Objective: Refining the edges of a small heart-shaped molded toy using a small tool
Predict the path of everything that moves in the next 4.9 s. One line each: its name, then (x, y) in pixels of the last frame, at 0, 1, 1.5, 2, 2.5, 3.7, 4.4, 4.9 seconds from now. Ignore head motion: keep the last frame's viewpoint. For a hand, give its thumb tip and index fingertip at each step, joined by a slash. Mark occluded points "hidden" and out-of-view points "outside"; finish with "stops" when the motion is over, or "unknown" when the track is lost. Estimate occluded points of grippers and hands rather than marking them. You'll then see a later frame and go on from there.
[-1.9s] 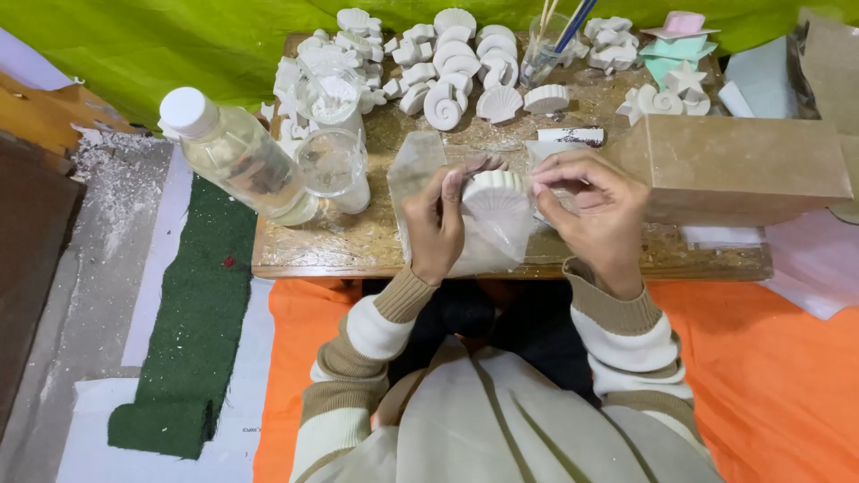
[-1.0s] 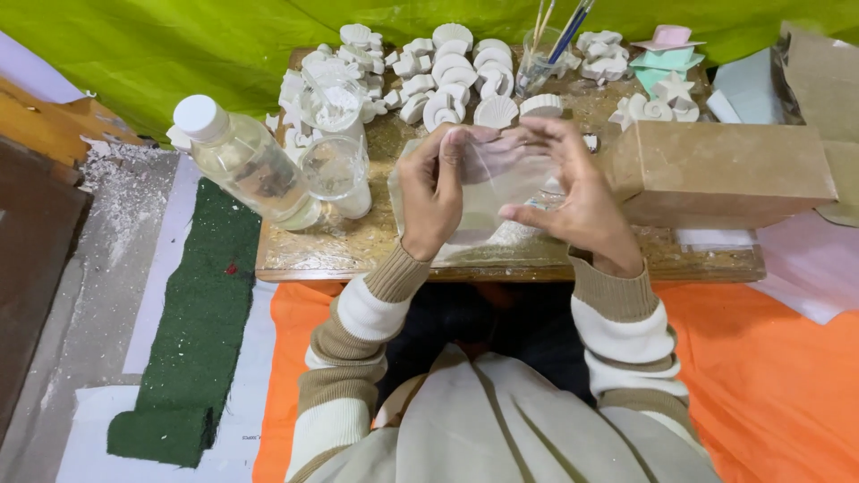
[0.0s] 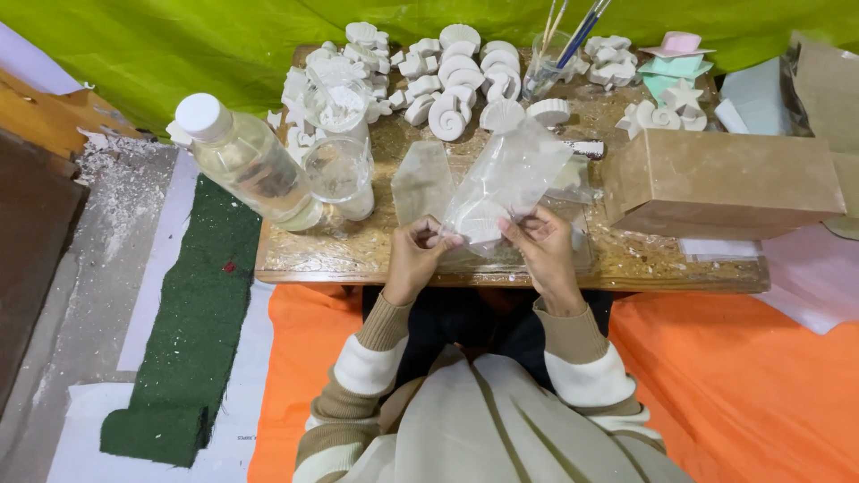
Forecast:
white plaster scallop shell: (482, 223) (475, 224) (463, 234) (461, 240) (458, 249) (458, 246) (460, 239) (464, 239)
small clear plastic bag: (507, 181) (489, 199) (490, 209) (483, 210) (472, 204) (456, 207) (469, 205) (463, 210)
left hand: (467, 240)/(450, 241) (476, 256)/(464, 245) (472, 269)/(471, 265) (463, 260)/(438, 221) (464, 259)/(458, 239) (452, 239)/(443, 238) (438, 219)/(444, 218) (439, 237)/(451, 230)
right hand: (498, 224)/(509, 211) (506, 226)/(518, 248) (491, 245)/(506, 273) (490, 247)/(509, 264) (493, 236)/(505, 242) (474, 226)/(481, 226) (493, 204)/(493, 211) (497, 219)/(493, 213)

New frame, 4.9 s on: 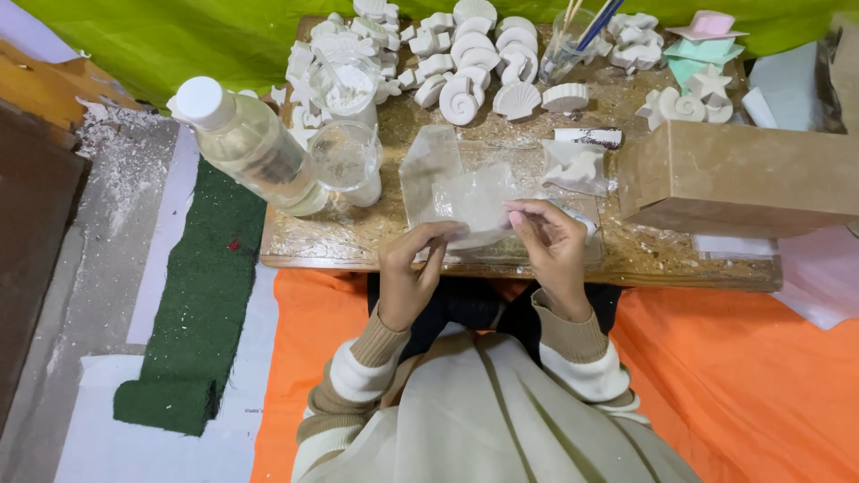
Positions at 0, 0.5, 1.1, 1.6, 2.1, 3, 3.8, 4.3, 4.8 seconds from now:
white plaster scallop shell: (475, 236) (482, 232) (459, 275) hidden hidden hidden hidden hidden hidden
small clear plastic bag: (475, 205) (481, 232) (460, 305) hidden hidden hidden (463, 318) (478, 178) (471, 151)
left hand: (448, 233)/(462, 228) (457, 240)/(463, 241) (440, 238)/(447, 244) (476, 243)/(481, 247) (452, 295)/(453, 294) (455, 320)/(448, 303) (449, 316)/(457, 311) (472, 176)/(473, 177) (463, 142)/(468, 131)
right hand: (510, 215)/(506, 209) (499, 240)/(496, 226) (530, 264)/(533, 268) (455, 313)/(475, 290) (439, 334)/(438, 298) (492, 322)/(478, 320) (621, 330)/(626, 338) (651, 332)/(657, 335) (640, 303)/(649, 302)

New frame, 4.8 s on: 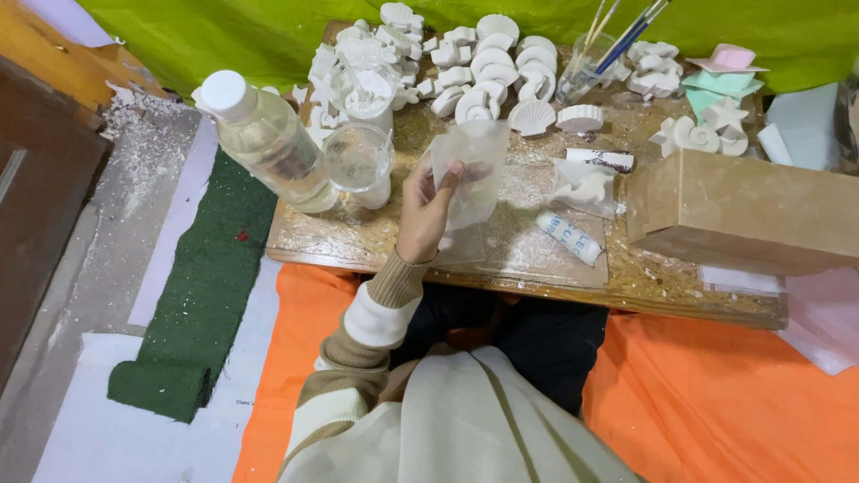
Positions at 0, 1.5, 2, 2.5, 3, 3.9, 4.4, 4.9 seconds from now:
white plaster scallop shell: hidden (502, 223) (499, 228) (509, 218) (512, 224) (489, 241) (485, 255) (483, 264)
small clear plastic bag: (470, 174) (543, 183) (539, 178) (534, 157) (528, 169) (459, 202) (460, 213) (462, 221)
left hand: (462, 166)/(468, 155) (485, 232)/(477, 208) (473, 229)/(469, 231) (476, 221)/(471, 232) (472, 216)/(467, 225) (473, 236)/(465, 219) (490, 232)/(483, 225) (459, 235)/(470, 246)
right hand: (633, 335)/(641, 335) (503, 233)/(509, 219) (483, 256)/(521, 204) (493, 245)/(535, 196) (485, 247)/(536, 206) (499, 257)/(518, 234) (517, 251)/(511, 249) (487, 258)/(501, 244)

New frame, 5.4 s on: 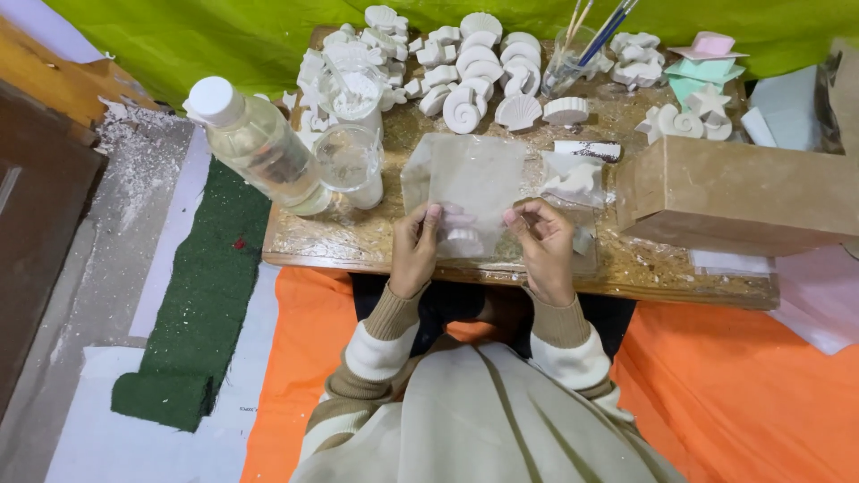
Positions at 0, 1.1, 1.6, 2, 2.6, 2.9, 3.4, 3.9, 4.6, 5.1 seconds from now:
white plaster scallop shell: (462, 240) (441, 228) stops
small clear plastic bag: (476, 195) (443, 253) (443, 252) (441, 250) (446, 239) (445, 242) (446, 248) (445, 247) (447, 238) (449, 239)
left hand: (445, 203)/(466, 215) (421, 292)/(428, 289) (418, 303)/(417, 302) (418, 303)/(414, 309) (440, 261)/(443, 274) (447, 266)/(446, 270) (430, 285)/(429, 294) (430, 283)/(431, 294) (458, 256)/(455, 265) (457, 256)/(451, 264)
right hand: (504, 211)/(508, 217) (472, 285)/(469, 284) (451, 263)/(453, 251) (447, 264)/(435, 265) (443, 284)/(454, 273) (448, 277)/(445, 282) (454, 279)/(444, 282) (449, 281)/(440, 286) (451, 282)/(456, 295) (446, 280)/(446, 287)

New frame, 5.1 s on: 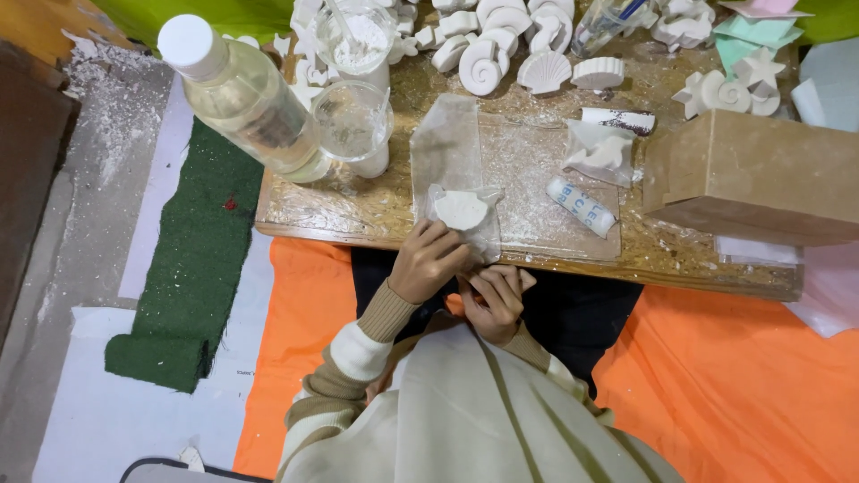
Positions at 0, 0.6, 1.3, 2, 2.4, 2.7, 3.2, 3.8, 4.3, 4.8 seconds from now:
white plaster scallop shell: (460, 209) (458, 210) (459, 209) (460, 211) (461, 213) (456, 213) (456, 203) (511, 207) (511, 216) (511, 218)
small clear plastic bag: (464, 223) (460, 227) (462, 225) (461, 215) (462, 214) (457, 212) (456, 203) (515, 203) (517, 213) (518, 212)
left hand: (473, 242)/(466, 250) (460, 264)/(464, 266) (450, 248)/(455, 250) (445, 220)/(441, 221) (447, 211)/(438, 213) (450, 208)/(439, 209) (444, 196)/(437, 186) (505, 197)/(494, 181) (502, 198)/(484, 180) (492, 177)/(496, 184)
right hand: (460, 268)/(461, 276) (464, 274)/(462, 268) (483, 250)/(469, 252) (480, 219)/(481, 217) (481, 210)/(482, 202) (465, 220)/(451, 212) (467, 213)/(461, 198) (525, 213)/(524, 184) (527, 222)/(526, 202) (527, 227)/(529, 206)

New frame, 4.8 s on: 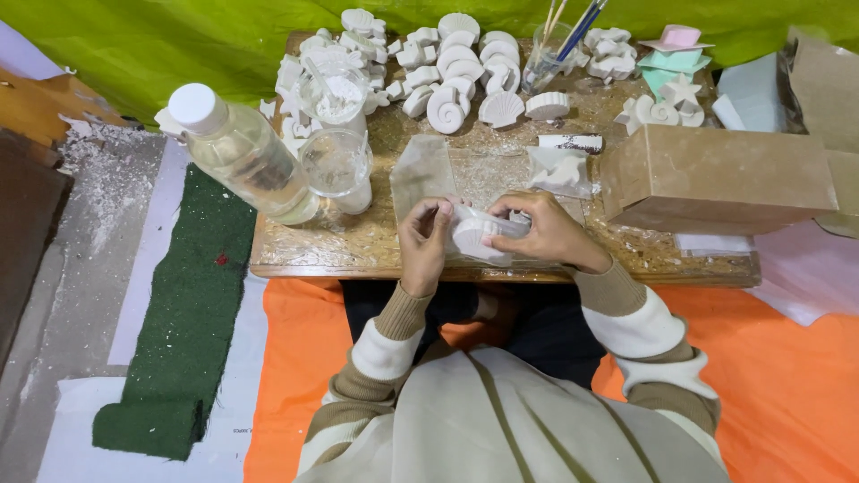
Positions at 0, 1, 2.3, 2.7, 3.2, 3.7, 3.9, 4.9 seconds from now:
white plaster scallop shell: (475, 237) (504, 160) hidden hidden (511, 162) stops
small clear plastic bag: (481, 232) (508, 160) hidden hidden (511, 160) stops
small clear plastic bag: (421, 180) (421, 180) (439, 197) (495, 156) (506, 182) (497, 196) (493, 198) (489, 166)
left hand: (452, 203)/(457, 208) (409, 206)/(403, 196) (412, 215)/(404, 204) (453, 214)/(463, 197) (503, 214)/(478, 206) (483, 244)/(484, 241) (488, 249)/(482, 241) (533, 216)/(543, 194)
right hand: (489, 244)/(489, 225) (521, 157)/(519, 145) (455, 149)/(457, 150) (550, 134)/(556, 133) (508, 220)/(518, 229) (491, 254)/(497, 258) (519, 245)/(530, 239) (540, 221)/(554, 173)

